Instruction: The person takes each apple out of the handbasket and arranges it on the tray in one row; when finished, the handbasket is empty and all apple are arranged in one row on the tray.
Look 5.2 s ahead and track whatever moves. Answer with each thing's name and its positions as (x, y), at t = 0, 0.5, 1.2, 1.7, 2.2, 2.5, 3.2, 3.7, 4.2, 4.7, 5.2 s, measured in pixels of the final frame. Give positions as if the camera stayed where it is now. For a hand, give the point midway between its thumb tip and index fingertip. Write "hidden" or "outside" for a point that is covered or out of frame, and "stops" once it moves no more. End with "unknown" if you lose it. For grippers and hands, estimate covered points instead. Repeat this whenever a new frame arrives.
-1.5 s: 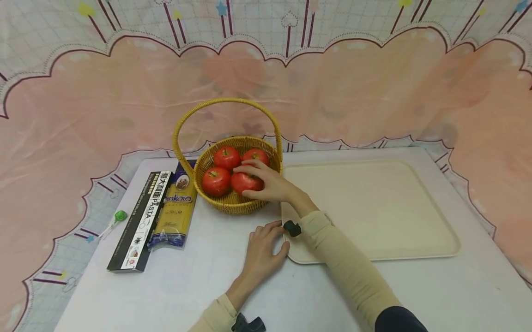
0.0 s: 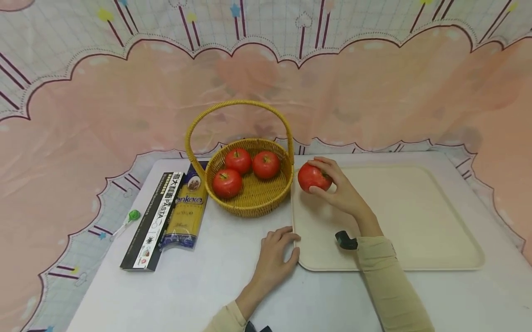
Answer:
red apple: (314, 177) (324, 184) (321, 194) stops
left hand: (293, 244) (293, 245) (293, 246) (293, 245) (302, 252) (310, 265) stops
right hand: (303, 177) (309, 182) (306, 189) (306, 188) (307, 185) (308, 184) (298, 178) (286, 179) (275, 178) (264, 179) (256, 175)

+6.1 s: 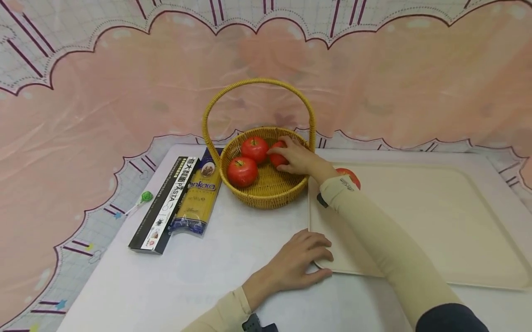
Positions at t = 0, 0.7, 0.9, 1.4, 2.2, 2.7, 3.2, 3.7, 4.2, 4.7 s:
red apple: (280, 154) (280, 154) (281, 154) (284, 154) (290, 155) (295, 159) (313, 160) (329, 160) (345, 161) (355, 165)
right hand: (266, 161) (267, 159) (267, 158) (271, 156) (278, 157) (285, 162) (303, 161) (319, 161) (332, 159) (341, 161)

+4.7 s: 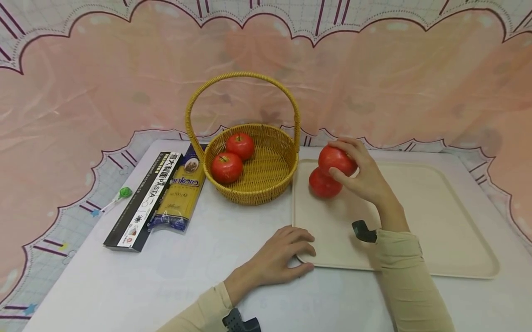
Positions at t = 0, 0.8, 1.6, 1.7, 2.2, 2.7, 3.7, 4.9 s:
red apple: (338, 161) (349, 167) (357, 171) (358, 172) (358, 179) (358, 183) stops
right hand: (324, 158) (335, 162) (342, 169) (342, 169) (343, 175) (343, 178) (337, 183) (288, 170)

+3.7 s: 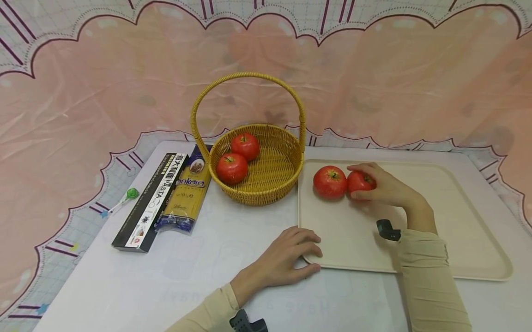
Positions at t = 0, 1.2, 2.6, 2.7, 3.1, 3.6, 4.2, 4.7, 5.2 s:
red apple: (232, 168) (232, 168) (232, 168) (232, 168) (232, 168) (232, 168) (238, 168) (243, 168) (245, 168)
right hand: (344, 182) (294, 170) (252, 172) (250, 171) (239, 170) (235, 172) stops

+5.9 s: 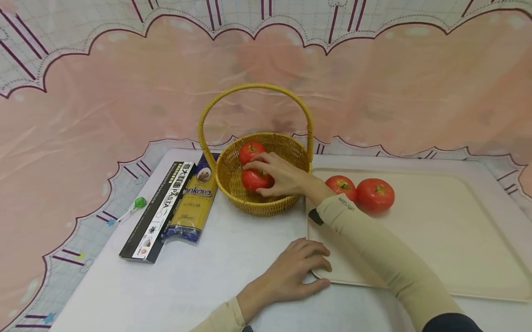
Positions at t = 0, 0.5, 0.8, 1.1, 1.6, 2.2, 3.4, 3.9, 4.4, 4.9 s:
red apple: (258, 178) (264, 176) (268, 174) (275, 173) (289, 172) (308, 170) (346, 173) (368, 172) (382, 170) (389, 170)
right hand: (245, 180) (251, 177) (255, 176) (261, 176) (274, 173) (294, 170) (332, 172) (356, 167) (368, 165) (377, 164)

